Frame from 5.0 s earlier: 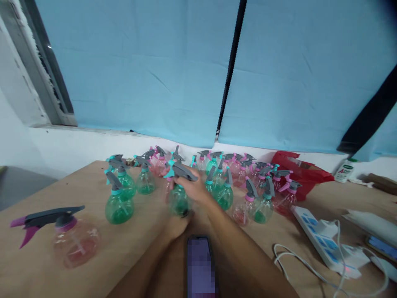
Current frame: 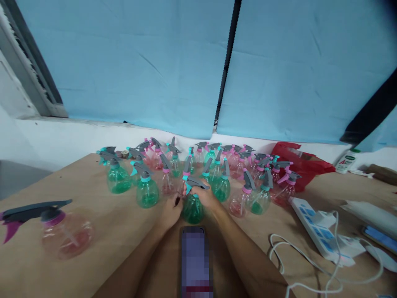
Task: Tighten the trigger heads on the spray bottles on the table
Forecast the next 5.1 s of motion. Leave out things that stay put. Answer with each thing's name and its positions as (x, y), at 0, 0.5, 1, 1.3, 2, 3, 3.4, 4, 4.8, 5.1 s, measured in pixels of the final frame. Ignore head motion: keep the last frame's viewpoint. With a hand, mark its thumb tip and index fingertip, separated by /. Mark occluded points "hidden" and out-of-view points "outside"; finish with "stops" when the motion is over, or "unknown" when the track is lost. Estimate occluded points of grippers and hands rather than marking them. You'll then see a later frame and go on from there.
green spray bottle: (193, 205) (192, 206) (191, 206) (192, 205) (115, 206) (117, 201) stops
pink spray bottle: (65, 230) (65, 230) (65, 230) (65, 230) (65, 230) (56, 244) (77, 241) (193, 205) stops
right hand: (192, 191)/(185, 191) (191, 193)/(183, 190) (190, 191)/(183, 190) (194, 188)/(188, 180) (115, 182)/(115, 178) (17, 222)/(29, 201) (52, 231)/(62, 225) (189, 179)/(189, 176) (191, 194)/(185, 192) (192, 195)/(186, 195)

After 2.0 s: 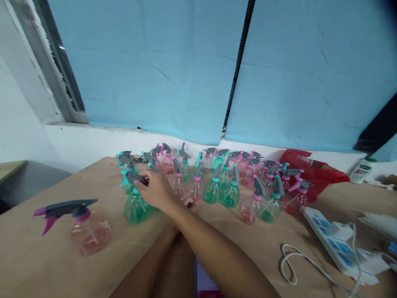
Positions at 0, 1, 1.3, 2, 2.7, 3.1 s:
pink spray bottle: (89, 228) (87, 236) (103, 235) (206, 207) stops
left hand: (200, 201)/(199, 203) (198, 203)/(194, 212) (198, 203)/(194, 211) (197, 199)/(196, 200) (196, 201)/(198, 206) (198, 201)/(199, 205)
right hand: (135, 182)/(135, 178) (61, 213)/(68, 195) (85, 223)/(93, 219) (204, 182)/(203, 179) (204, 196)/(198, 194) (205, 197)/(200, 197)

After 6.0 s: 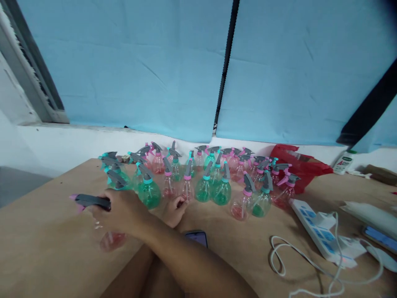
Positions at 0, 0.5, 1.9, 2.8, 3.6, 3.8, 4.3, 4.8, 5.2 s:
pink spray bottle: (241, 203) (241, 203) (203, 210) (205, 207) (202, 207) (203, 207) (219, 203) (244, 198) (241, 197)
left hand: (188, 201)/(186, 209) (188, 200)/(188, 209) (190, 203)/(187, 211) (198, 220)/(195, 232) (191, 207)/(185, 219) stops
right hand: (90, 210)/(96, 205) (208, 166)/(205, 158) (200, 197)/(195, 195) (201, 195)/(193, 193) (200, 196)/(195, 195) (200, 196)/(193, 195) (218, 183)/(214, 179) (250, 176)/(250, 174) (244, 179)/(247, 169)

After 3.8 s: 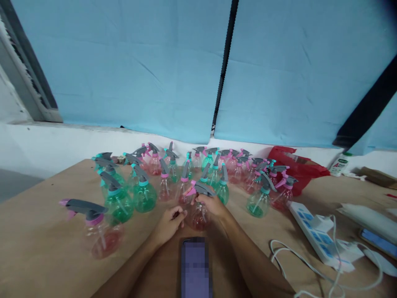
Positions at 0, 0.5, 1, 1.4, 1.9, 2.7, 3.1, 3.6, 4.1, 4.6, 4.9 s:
pink spray bottle: (200, 212) (216, 208) (242, 202) stops
green spray bottle: (222, 190) (222, 190) (222, 190) (222, 190) (218, 196) (200, 215) (196, 215) (197, 216) (196, 216) (213, 203) (217, 197)
right hand: (197, 200)/(190, 198) (215, 186)/(212, 182) (248, 179)/(248, 177) (242, 182)/(245, 172) (219, 183)/(226, 171) (198, 199)/(191, 198) (195, 199)/(189, 201) (195, 202)/(186, 201) (193, 200)/(187, 201) (219, 182)/(218, 177) (219, 180)/(220, 172)

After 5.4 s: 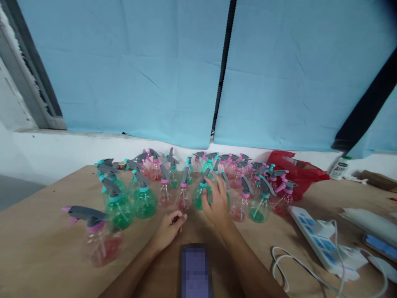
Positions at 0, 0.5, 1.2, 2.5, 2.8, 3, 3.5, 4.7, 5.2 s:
green spray bottle: (200, 195) (200, 193) (201, 212) (198, 220) (198, 220) (197, 219) hidden (204, 194) (204, 194)
pink spray bottle: (184, 195) (184, 195) (184, 195) (184, 195) (184, 195) (184, 195) (184, 195) (181, 196) (196, 223)
left hand: (187, 214)/(180, 227) (188, 214)/(181, 226) (187, 214)/(181, 226) (186, 215)/(181, 226) (187, 215)/(180, 226) (187, 215)/(181, 227) (186, 214)/(180, 226) (179, 210)/(174, 221) (175, 207)/(170, 219)
right hand: (207, 192)/(203, 178) (198, 198)/(197, 183) (200, 197)/(201, 188) (196, 206)/(189, 205) stops

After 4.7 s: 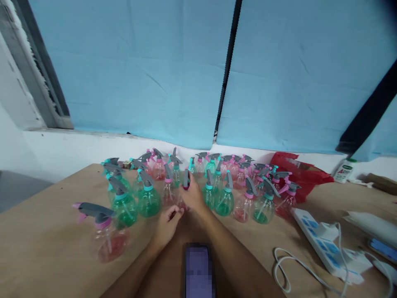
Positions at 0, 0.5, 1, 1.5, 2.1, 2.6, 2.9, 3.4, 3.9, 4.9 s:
pink spray bottle: (185, 195) (200, 222) (202, 222) (202, 223) (200, 222) (188, 211) (187, 192) (188, 188) (189, 182) (189, 182)
pink spray bottle: (169, 191) (169, 191) (169, 191) (169, 191) (169, 191) (169, 191) (169, 191) (169, 191) (169, 193) (193, 220)
left hand: (183, 209)/(177, 219) (179, 206)/(173, 217) (182, 207)/(177, 219) (183, 208)/(178, 220) (184, 209)/(179, 220) (174, 202)/(171, 213) (173, 202)/(171, 213) (182, 209)/(183, 215) (186, 218)/(190, 219) (185, 210)/(180, 220)
right hand: (181, 186)/(185, 172) (197, 207)/(188, 203) (199, 208)/(192, 206) (198, 208)/(191, 206) (197, 207)/(192, 207) (186, 193)/(185, 187) (186, 175)/(185, 171) (172, 181)/(169, 168) (169, 182)/(166, 172) (191, 202)/(190, 200)

